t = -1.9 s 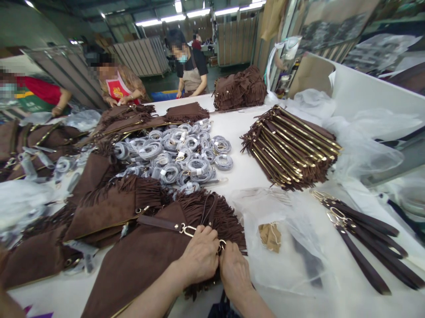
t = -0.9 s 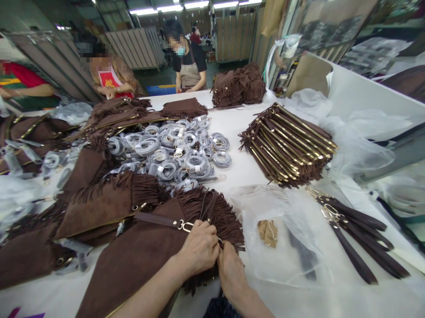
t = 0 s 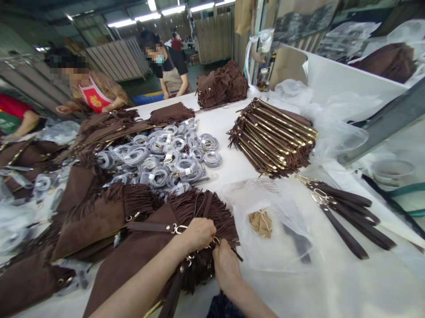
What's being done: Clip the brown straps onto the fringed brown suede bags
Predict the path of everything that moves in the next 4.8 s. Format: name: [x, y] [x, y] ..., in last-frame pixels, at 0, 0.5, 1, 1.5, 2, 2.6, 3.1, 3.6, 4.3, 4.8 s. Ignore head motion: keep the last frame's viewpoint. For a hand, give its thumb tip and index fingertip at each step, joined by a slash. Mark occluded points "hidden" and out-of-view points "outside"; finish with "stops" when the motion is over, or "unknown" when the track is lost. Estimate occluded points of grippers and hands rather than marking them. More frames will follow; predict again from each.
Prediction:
brown wrist strap with gold clasp: [218, 246] [217, 246] [216, 247] [237, 266] [203, 203] stops
brown wrist strap with gold clasp: [344, 232] [344, 232] [344, 232] [344, 232] [344, 232] [344, 232] [344, 232] [344, 232] [314, 233] [300, 276]
left hand: [210, 236]/[210, 240] [210, 237]/[210, 239] [211, 236]/[210, 241] [201, 251]/[205, 247] [215, 258]/[208, 248] [202, 244]/[201, 235] [205, 245]/[213, 237] [215, 240]/[213, 243] [215, 236]/[214, 241] [213, 236]/[213, 239]
right hand: [221, 248]/[216, 249] [221, 248]/[216, 249] [220, 252]/[215, 254] [202, 235]/[203, 231] [214, 221]/[211, 227] [207, 247]/[207, 239] [214, 236]/[217, 231] [280, 231]/[272, 227] [310, 209]/[312, 209] [283, 245]/[281, 237]

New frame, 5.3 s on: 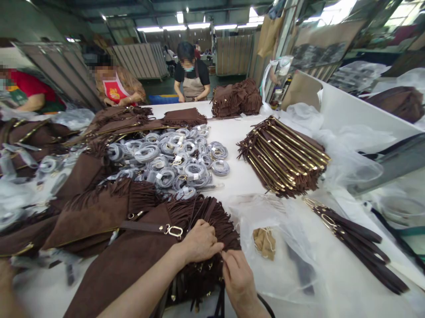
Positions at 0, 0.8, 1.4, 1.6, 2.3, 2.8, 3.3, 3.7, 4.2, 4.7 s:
brown wrist strap with gold clasp: [264, 304] [228, 256] [222, 295] [222, 296] [222, 304] [225, 310] [225, 307] [240, 298] [220, 228] [212, 216]
left hand: [221, 242]/[214, 249] [220, 241]/[213, 249] [214, 243]/[210, 253] [214, 243]/[210, 253] [214, 246]/[212, 251] [214, 248]/[210, 250] [215, 246]/[210, 250] [210, 279]/[209, 278] [213, 265]/[207, 257] [207, 251]/[197, 258]
right hand: [227, 260]/[218, 255] [228, 253]/[223, 259] [218, 260]/[213, 249] [218, 260]/[213, 250] [223, 255]/[218, 251] [219, 255]/[215, 258] [218, 257]/[216, 259] [213, 246]/[213, 241] [219, 220]/[215, 219] [209, 263]/[208, 256]

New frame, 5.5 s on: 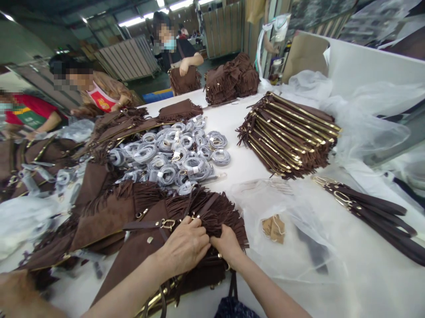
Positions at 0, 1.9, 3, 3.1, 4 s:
brown wrist strap with gold clasp: hidden [350, 270] [228, 261] [229, 261] [230, 255]
left hand: [210, 244]/[202, 250] [222, 256]/[225, 252] [223, 242]/[218, 255] stops
right hand: [211, 240]/[211, 234] [345, 220]/[331, 225] [226, 259]/[221, 255] [227, 259]/[222, 249] [232, 252]/[229, 254]

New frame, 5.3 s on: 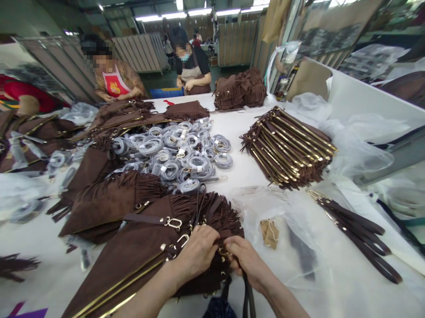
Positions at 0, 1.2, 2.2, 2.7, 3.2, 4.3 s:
brown wrist strap with gold clasp: [248, 294] [236, 251] stops
brown wrist strap with gold clasp: hidden hidden hidden [367, 260] [353, 290] [231, 276]
left hand: [214, 243]/[217, 244] [203, 243]/[205, 250] [226, 272]/[221, 270] unknown
right hand: [228, 246]/[225, 248] [225, 273]/[230, 267] [315, 236]/[303, 242] [327, 221]/[328, 220] [327, 245]/[329, 249] [231, 277]/[225, 265]

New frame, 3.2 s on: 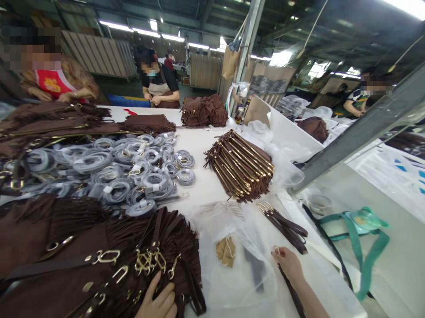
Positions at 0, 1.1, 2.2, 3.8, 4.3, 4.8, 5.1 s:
brown wrist strap with gold clasp: [292, 290] [183, 314] outside hidden outside [200, 301] [177, 239]
right hand: [273, 250]/[275, 254] [180, 317]/[175, 303] outside unknown

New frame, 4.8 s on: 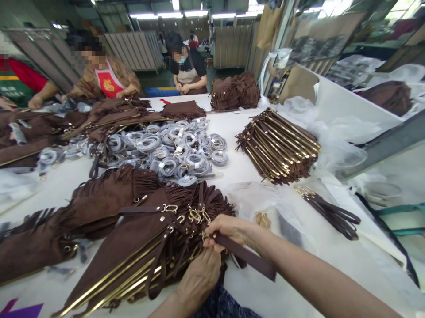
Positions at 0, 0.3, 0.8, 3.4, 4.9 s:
brown wrist strap with gold clasp: [244, 254] [223, 208] stops
brown wrist strap with gold clasp: hidden hidden hidden [289, 276] [270, 296]
left hand: [214, 266]/[222, 252] [201, 260]/[217, 238] [211, 263]/[220, 250] [221, 252]/[224, 246] [230, 256]/[231, 257]
right hand: [207, 232]/[207, 233] [233, 243]/[230, 239] [228, 257]/[226, 253] [280, 243]/[266, 244] [232, 271]/[225, 262]

